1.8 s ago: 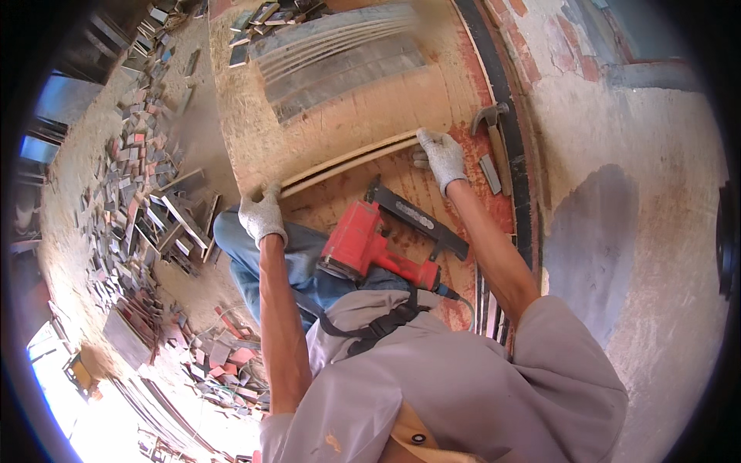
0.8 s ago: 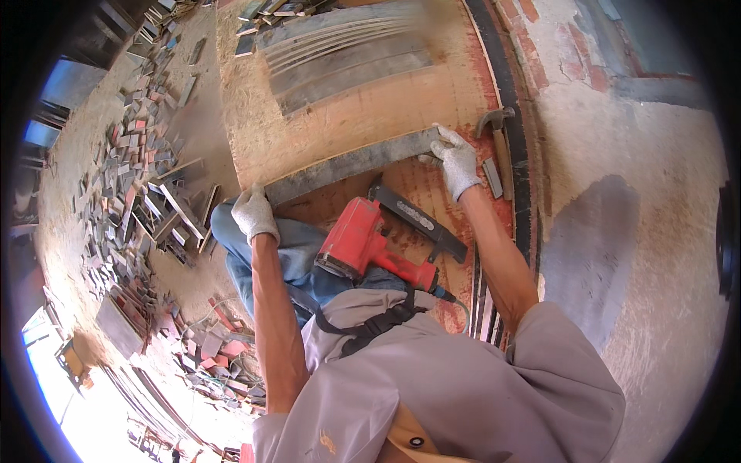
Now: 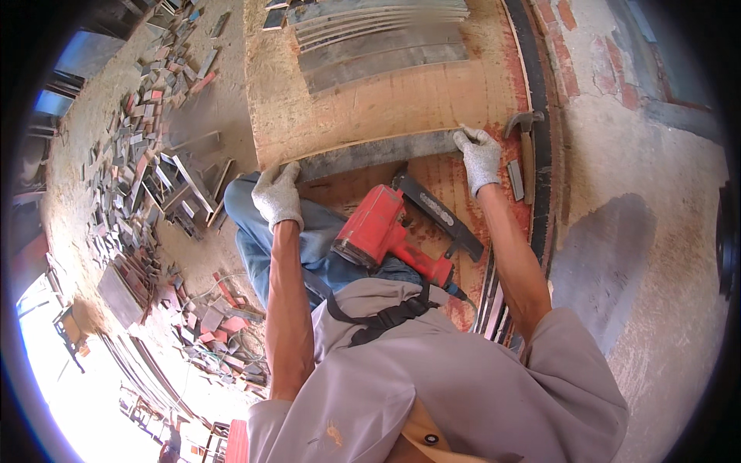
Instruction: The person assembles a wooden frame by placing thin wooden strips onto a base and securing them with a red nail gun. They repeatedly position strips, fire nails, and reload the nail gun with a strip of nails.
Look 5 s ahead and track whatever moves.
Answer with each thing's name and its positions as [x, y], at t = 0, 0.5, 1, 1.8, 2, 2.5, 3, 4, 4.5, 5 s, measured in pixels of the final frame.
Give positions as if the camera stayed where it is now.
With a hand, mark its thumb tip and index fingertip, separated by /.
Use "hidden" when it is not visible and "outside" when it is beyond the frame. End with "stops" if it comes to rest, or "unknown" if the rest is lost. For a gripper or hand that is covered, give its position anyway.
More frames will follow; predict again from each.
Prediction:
red nail gun: [394, 229] [394, 229] [394, 229] [394, 229] [394, 229] [394, 229] [394, 229] [394, 229] [385, 227] [484, 211]
left hand: [295, 166]/[280, 161] [294, 167]/[281, 165] [291, 172]/[280, 170] [292, 171]/[279, 169] [292, 170]/[280, 167] [380, 150]/[367, 143] [381, 173]/[359, 149] [376, 151]/[365, 151] [378, 151]/[367, 150] [383, 146]/[367, 147]
right hand: [455, 134]/[458, 127] [455, 135]/[458, 129] [454, 136]/[458, 127] [456, 131]/[458, 130] [456, 131]/[458, 129] [452, 131]/[457, 130] [445, 132]/[450, 135] [443, 135]/[451, 133] [382, 257]/[409, 217] [468, 235]/[468, 234]

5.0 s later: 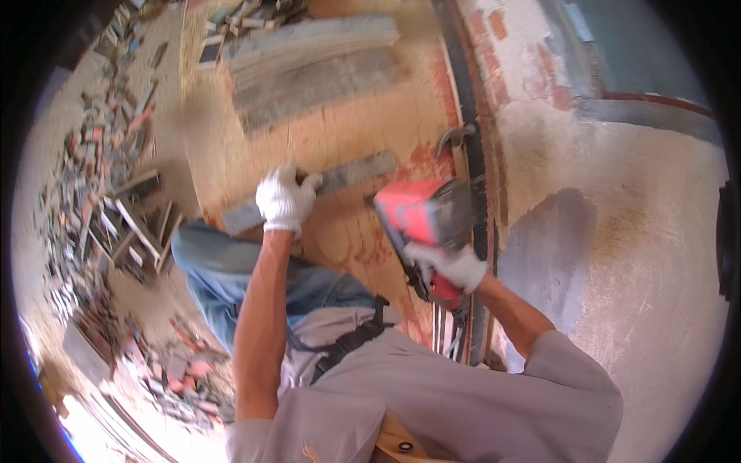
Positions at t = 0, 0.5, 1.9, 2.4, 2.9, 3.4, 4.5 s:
red nail gun: [421, 226] [443, 180] [392, 185] [402, 194] [405, 212] [396, 215] [415, 212]
dark-faced wooden strip: [317, 185] [322, 184] [317, 183] [303, 184] [354, 168] stops
left hand: [319, 176]/[304, 179] [320, 179]/[307, 180] [316, 172]/[307, 175] [236, 192]/[219, 212] [285, 197]/[294, 196] [288, 199]/[298, 198] [295, 202]/[294, 194]
right hand: [410, 250]/[410, 249] [437, 195]/[431, 193] [391, 210]/[381, 203] [393, 211]/[384, 203] [395, 231]/[400, 246] [387, 234]/[384, 237] [411, 232]/[416, 243]

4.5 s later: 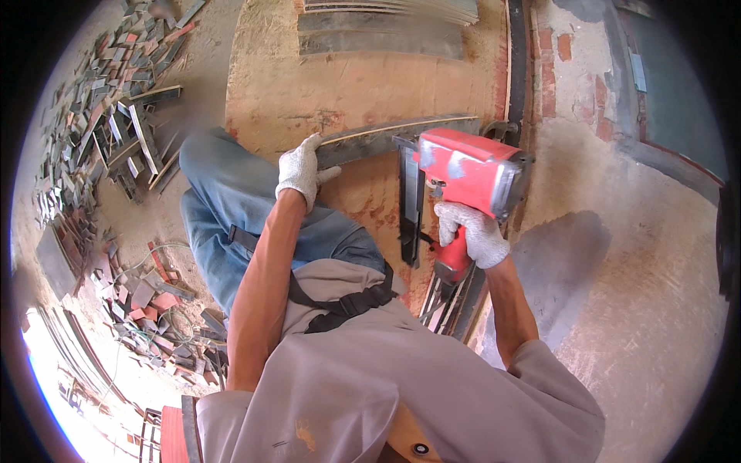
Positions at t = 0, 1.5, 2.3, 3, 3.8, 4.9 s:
red nail gun: [459, 185] [452, 193] [399, 212] [370, 209] [380, 214] [380, 214]
dark-faced wooden strip: [394, 128] [359, 112] [365, 112] stops
left hand: [325, 142]/[324, 135] [267, 110]/[278, 115] [192, 144]/[194, 138] [129, 215]/[133, 218] [227, 248]/[226, 241] [348, 385]/[365, 378]
right hand: [442, 205]/[443, 218] [437, 212]/[444, 233] [387, 240]/[413, 212] [360, 227]/[388, 211] [233, 369]/[240, 366] [309, 430]/[310, 429]

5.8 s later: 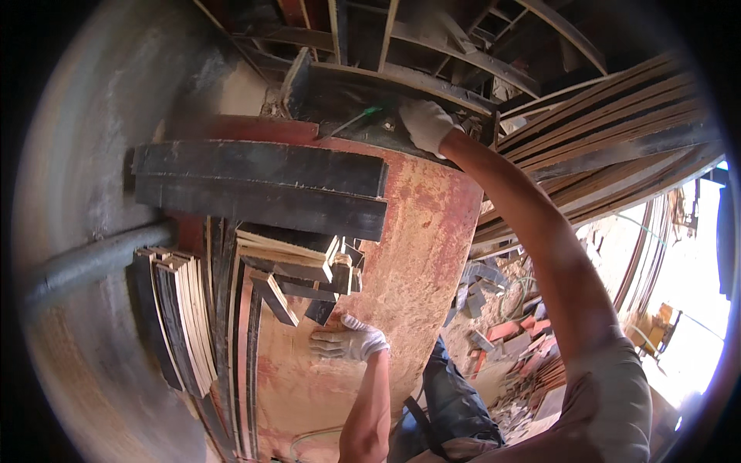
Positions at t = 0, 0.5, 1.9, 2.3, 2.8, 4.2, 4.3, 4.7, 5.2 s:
left hand: [344, 313]/[311, 335] [351, 301]/[316, 323] outside outside outside outside stops
right hand: [412, 122]/[405, 117] [438, 118]/[445, 119] outside [309, 462]/[291, 462] outside outside outside outside outside

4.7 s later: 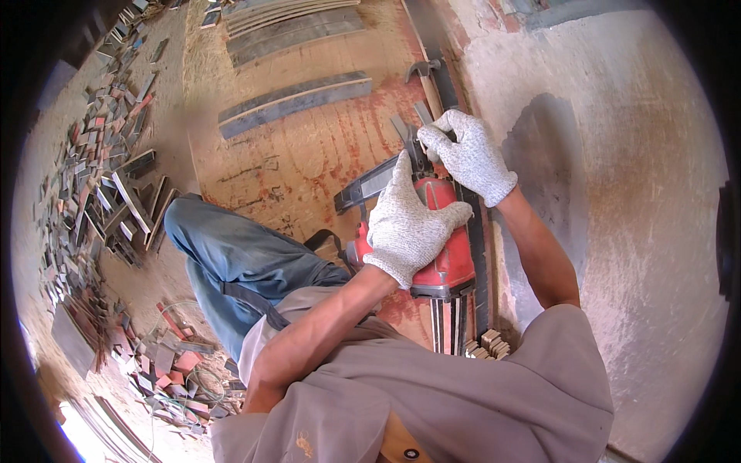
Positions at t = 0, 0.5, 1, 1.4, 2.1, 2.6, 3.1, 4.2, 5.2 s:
red nail gun: [433, 231] [437, 231] [423, 223] [416, 234] [408, 237] [407, 234] [414, 234] [427, 230] [407, 230]
small metal hex key: [420, 142] [420, 140] [420, 146] [420, 151] [414, 149] [423, 143] [423, 144] hidden [408, 131]
left hand: [461, 212]/[416, 159] [462, 210]/[409, 158] [464, 211]/[402, 155] [459, 226]/[410, 162] [449, 221]/[402, 158] [441, 218]/[413, 158] [448, 222]/[415, 161] [447, 218]/[425, 165] [438, 215]/[414, 163]
right hand: [425, 132]/[433, 140] [425, 133]/[434, 135] [418, 125]/[435, 130] [413, 141]/[432, 135] [427, 149]/[425, 147] [431, 141]/[431, 140] [432, 142]/[443, 147] [407, 146]/[419, 136] [422, 129]/[452, 140]

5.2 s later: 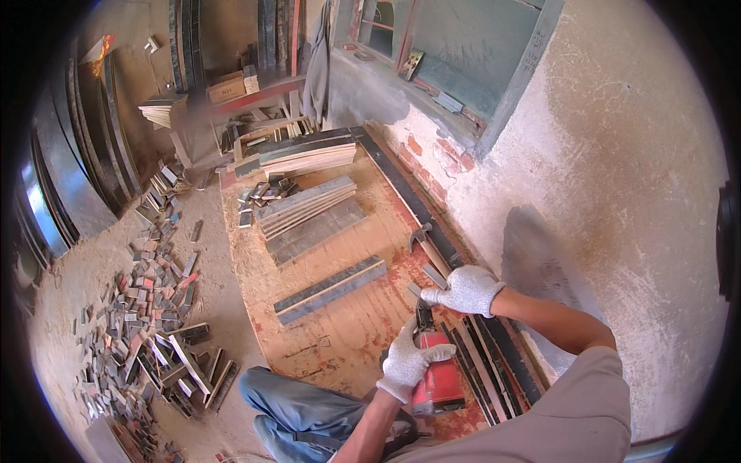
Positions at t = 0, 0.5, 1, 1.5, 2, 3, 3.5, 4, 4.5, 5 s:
red nail gun: [434, 366] [434, 368] [383, 378] [385, 369] [400, 368] [420, 365] stops
left hand: [454, 349]/[430, 319] [448, 349]/[426, 316] [394, 362]/[372, 330] [395, 349]/[373, 321] [413, 347]/[389, 317] [434, 345]/[405, 312] [435, 341]/[408, 311] stops
right hand: [427, 294]/[453, 290] [434, 305]/[432, 302] [406, 325]/[404, 320] [394, 342]/[393, 341] [416, 289]/[409, 295] [410, 299]/[421, 293] [411, 294]/[425, 289] [421, 293]/[427, 290] stops

